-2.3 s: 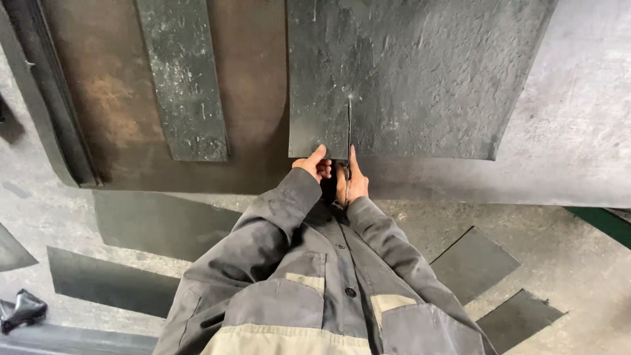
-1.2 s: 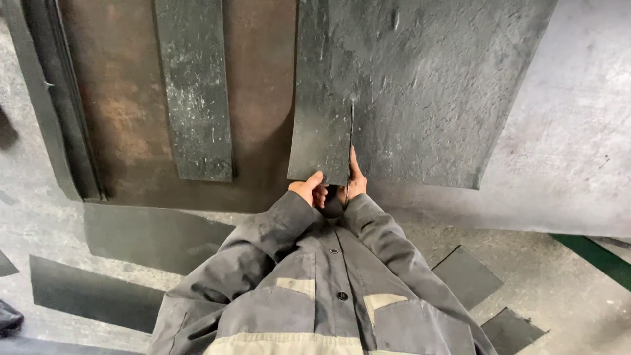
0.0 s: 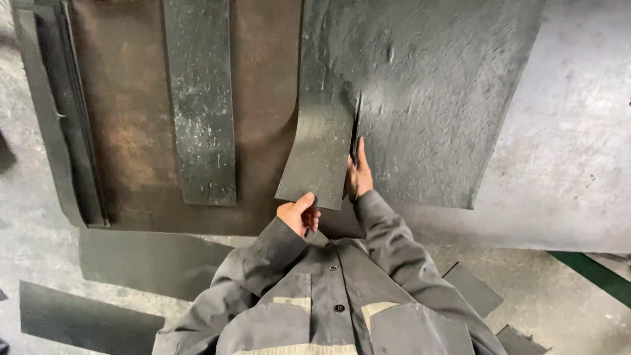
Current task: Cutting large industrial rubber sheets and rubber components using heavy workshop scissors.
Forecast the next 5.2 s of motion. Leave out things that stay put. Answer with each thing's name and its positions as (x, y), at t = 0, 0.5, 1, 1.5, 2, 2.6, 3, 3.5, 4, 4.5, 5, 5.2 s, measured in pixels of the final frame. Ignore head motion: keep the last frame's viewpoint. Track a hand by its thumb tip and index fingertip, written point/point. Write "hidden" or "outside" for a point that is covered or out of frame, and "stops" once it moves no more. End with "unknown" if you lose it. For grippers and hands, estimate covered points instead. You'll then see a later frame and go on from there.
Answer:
heavy workshop scissors: (355, 140) (360, 126) (366, 114) (368, 101) (371, 87) (366, 68) (370, 72) (374, 37) (377, 75) (352, 191) (267, 133) (315, 151)
dark rubber strip: (325, 99) (336, 87) (336, 88) (339, 80) (335, 87) (335, 69) (335, 74) (326, 76) (309, 105) (245, 260) (200, 157) (238, 130)
left hand: (309, 197)/(313, 211) (308, 195)/(311, 207) (298, 188)/(303, 200) (297, 195)/(303, 206) (292, 189)/(298, 202) (296, 193)/(306, 204) (287, 180)/(294, 193) (283, 200)/(292, 212) (294, 200)/(295, 214) (271, 287)/(276, 287) (241, 238)/(239, 245) (252, 206)/(251, 213)
right hand: (350, 159)/(360, 136) (353, 136)/(362, 115) (359, 124)/(373, 108) (361, 111)/(369, 91) (362, 99)/(374, 84) (361, 79)/(370, 60) (364, 80)/(377, 65) (366, 52)/(373, 27) (370, 93)/(373, 101) (343, 199)/(349, 203) (263, 147)/(271, 147) (308, 167)/(314, 161)

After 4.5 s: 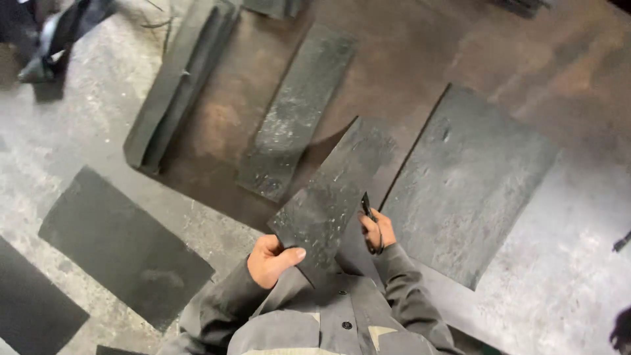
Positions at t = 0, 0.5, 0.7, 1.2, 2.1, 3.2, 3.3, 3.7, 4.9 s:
heavy workshop scissors: (369, 212) (333, 129) (354, 165) (396, 265) (429, 245) (336, 258) (337, 257) (337, 252) (338, 251)
large dark rubber sheet: (465, 185) (465, 185) (465, 185) (465, 185) (421, 152) (389, 189) (389, 190) (390, 191) (397, 186)
dark rubber strip: (333, 192) (267, 128) (292, 127) (293, 134) stops
left hand: (299, 252)/(300, 256) (261, 213)/(253, 221) (266, 197)/(259, 204) (334, 199)/(326, 198) (331, 170)/(326, 164) (332, 220)/(333, 222) (332, 221)/(333, 223) (330, 223)/(324, 228) (324, 228)/(322, 234)
right hand: (360, 216)/(362, 223) (325, 139)/(328, 143) (344, 175)/(348, 174) (386, 266)/(384, 262) (415, 244)/(419, 241) (329, 268)/(331, 256) (330, 266)/(333, 255) (329, 262)/(334, 251) (330, 259)/(344, 245)

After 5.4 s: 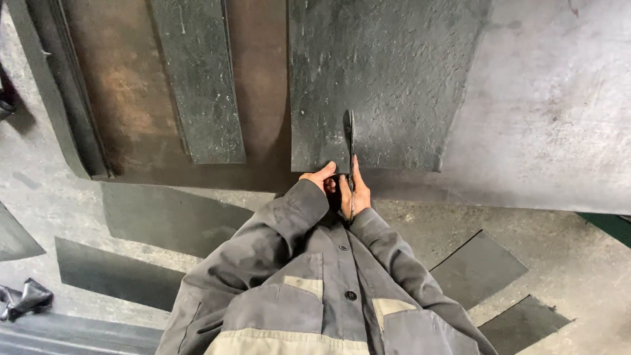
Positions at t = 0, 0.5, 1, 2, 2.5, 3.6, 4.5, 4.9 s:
heavy workshop scissors: (351, 163) (355, 163) (357, 136) (355, 125) (362, 96) (371, 65) (377, 43) (377, 25)
large dark rubber sheet: (385, 67) (433, 34) stops
dark rubber strip: (320, 69) (326, 59) (328, 52) (327, 44) (332, 32) (337, 26) (337, 25) (337, 17)
left hand: (332, 164)/(334, 175) (324, 153)/(333, 171) (330, 156)/(335, 174) (326, 151)/(331, 166) (328, 143)/(333, 162) (326, 141)/(331, 163) (315, 135)/(322, 152) (318, 137)/(325, 156)
right hand: (343, 177)/(355, 155) (344, 177)/(358, 154) (342, 152)/(357, 127) (336, 147)/(356, 123) (352, 118)/(365, 92) (367, 88)/(371, 57) (370, 63)/(381, 37) (365, 44)/(376, 22)

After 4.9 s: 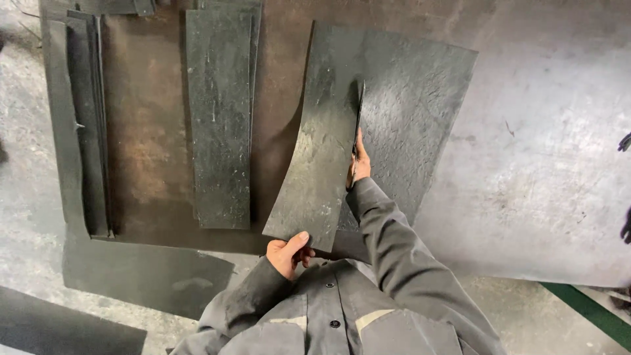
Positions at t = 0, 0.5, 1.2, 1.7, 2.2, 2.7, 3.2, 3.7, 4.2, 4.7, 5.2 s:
heavy workshop scissors: (357, 130) (357, 134) (364, 113) (365, 111) (373, 75) (371, 102) (339, 226) (276, 181) (395, 249) (399, 247) (386, 271)
dark rubber strip: (325, 133) (329, 133) (330, 137) (332, 135) (327, 136) (302, 169) (267, 265) (222, 197) (241, 133) stops
left hand: (304, 234)/(308, 249) (298, 231)/(304, 243) (288, 233)/(295, 242) (286, 226)/(294, 235) (278, 237)/(287, 244) (282, 235)/(289, 235) (255, 324)/(261, 309) (222, 299)/(221, 297) (262, 235)/(261, 235) (356, 208)/(338, 198) (360, 188)/(361, 187)
right hand: (346, 145)/(357, 126) (346, 145)/(357, 126) (355, 120)/(363, 102) (356, 119)/(367, 105) (361, 88)/(371, 71) (360, 108)/(363, 101) (331, 232)/(332, 230) (266, 196)/(273, 190) (380, 251)/(386, 244) (386, 251)/(390, 240) (383, 288)/(382, 270)

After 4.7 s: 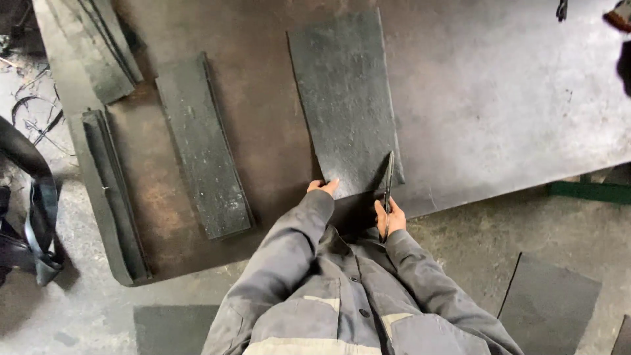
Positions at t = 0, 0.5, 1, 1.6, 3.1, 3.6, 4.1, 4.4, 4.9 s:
heavy workshop scissors: (387, 195) (377, 214) (372, 203) (372, 202) (367, 199) (369, 197) (367, 199) (366, 197) (368, 187)
large dark rubber sheet: (345, 104) (347, 97) (351, 109) (352, 119) (347, 120) (350, 129) stops
left hand: (335, 180)/(320, 181) (320, 153)/(324, 156) (321, 173)/(332, 172) (346, 178)/(352, 180) (343, 179)/(347, 183) (344, 198)/(349, 203) (344, 199)/(349, 204) (344, 197)/(351, 203) (346, 205)/(350, 212)
right hand: (376, 202)/(379, 194) (377, 229)/(375, 218) (369, 213)/(366, 209) (367, 215)/(370, 204) (362, 210)/(368, 194) (363, 209)/(370, 190) (362, 208)/(368, 191) (361, 210)/(369, 191) (361, 203)/(368, 179)

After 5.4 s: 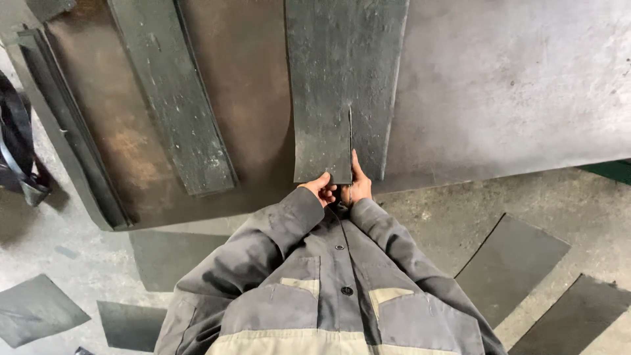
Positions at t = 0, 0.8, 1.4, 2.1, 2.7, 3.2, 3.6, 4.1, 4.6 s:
heavy workshop scissors: (351, 153) (354, 128) (355, 128) (355, 120) (358, 101) (360, 95) (364, 73) (363, 68) (370, 39)
large dark rubber sheet: (345, 77) (348, 62) (351, 63) (351, 48) (350, 52) (351, 48) (353, 48) (355, 38) (357, 42)
left hand: (326, 174)/(329, 181) (325, 171)/(329, 177) (322, 170)/(326, 176) (320, 164)/(323, 170) (319, 163)/(324, 172) (315, 159)/(319, 169) (313, 160)/(317, 169) (306, 152)/(310, 161) (303, 152)/(308, 161)
right hand: (343, 178)/(355, 151) (339, 146)/(355, 122) (347, 143)/(356, 122) (350, 142)/(361, 115) (356, 117)/(359, 92) (355, 115)/(367, 91) (360, 86)/(367, 63) (357, 81)/(368, 61) (361, 54)/(369, 32)

